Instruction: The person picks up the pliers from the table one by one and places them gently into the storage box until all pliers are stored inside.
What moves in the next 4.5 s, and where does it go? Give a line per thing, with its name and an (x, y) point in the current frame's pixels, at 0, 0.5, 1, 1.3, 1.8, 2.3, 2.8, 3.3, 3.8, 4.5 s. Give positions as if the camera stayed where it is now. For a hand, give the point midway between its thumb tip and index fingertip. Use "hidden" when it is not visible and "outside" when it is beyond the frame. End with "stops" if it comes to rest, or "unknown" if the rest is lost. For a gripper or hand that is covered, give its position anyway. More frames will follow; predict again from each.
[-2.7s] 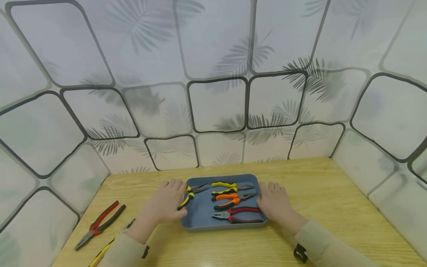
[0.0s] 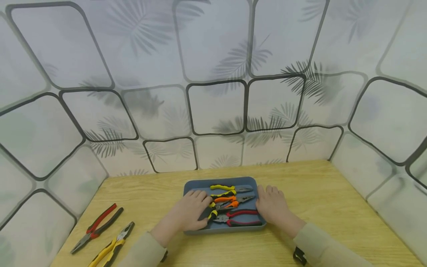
left hand: (210, 209) (206, 208) (203, 208) (201, 207) (196, 207) (190, 208) (184, 209) (176, 210) (168, 208) (158, 207)

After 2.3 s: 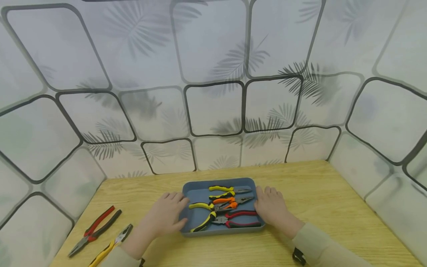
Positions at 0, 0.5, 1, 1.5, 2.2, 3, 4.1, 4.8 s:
left hand: (188, 209) (182, 211) (174, 211) (166, 210) (156, 209) (142, 208) (124, 209) (110, 208)

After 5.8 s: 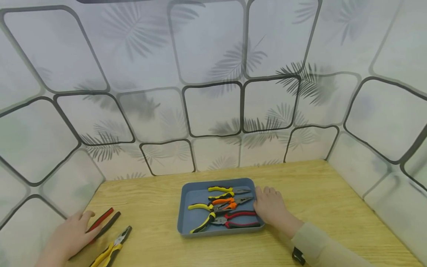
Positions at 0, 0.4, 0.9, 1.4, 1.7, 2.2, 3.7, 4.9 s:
red and black long-nose pliers: (100, 226) (100, 226) (100, 225) (102, 223) (103, 223) (104, 221) (108, 223) (112, 217)
left hand: (99, 221) (101, 223) (102, 225) (103, 228) (104, 228) (106, 225) (111, 223) (117, 216)

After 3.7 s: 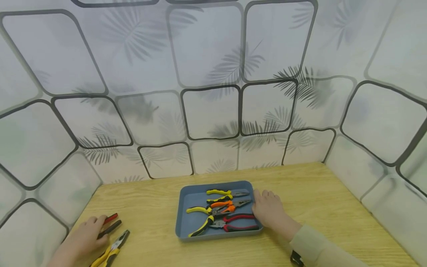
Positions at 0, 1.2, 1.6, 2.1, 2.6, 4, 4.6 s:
red and black long-nose pliers: (105, 226) (109, 221) (114, 218) (119, 217) (123, 215) (148, 205) (158, 204)
left hand: (108, 227) (114, 220) (120, 218) (125, 217) (129, 215) (152, 206) (162, 205)

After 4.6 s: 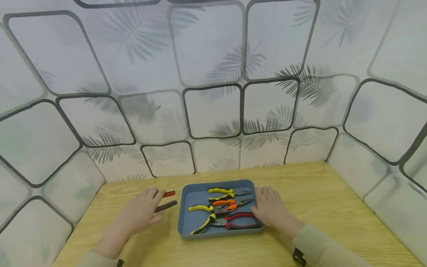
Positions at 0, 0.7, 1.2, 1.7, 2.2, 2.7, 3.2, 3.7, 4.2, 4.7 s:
red and black long-nose pliers: (160, 202) (168, 200) (175, 199) (185, 199) (193, 201) (202, 203) (209, 204) (216, 204) stops
left hand: (164, 203) (172, 198) (179, 200) (187, 199) (196, 200) (203, 202) (211, 202) (217, 204) stops

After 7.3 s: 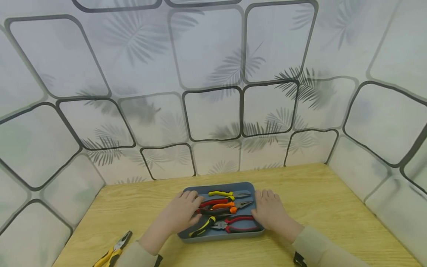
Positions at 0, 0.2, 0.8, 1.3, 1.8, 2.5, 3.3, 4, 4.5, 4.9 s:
left hand: (203, 207) (202, 206) (194, 206) (189, 211) (182, 213) (177, 219) (169, 221) (160, 226) (153, 228) (146, 231)

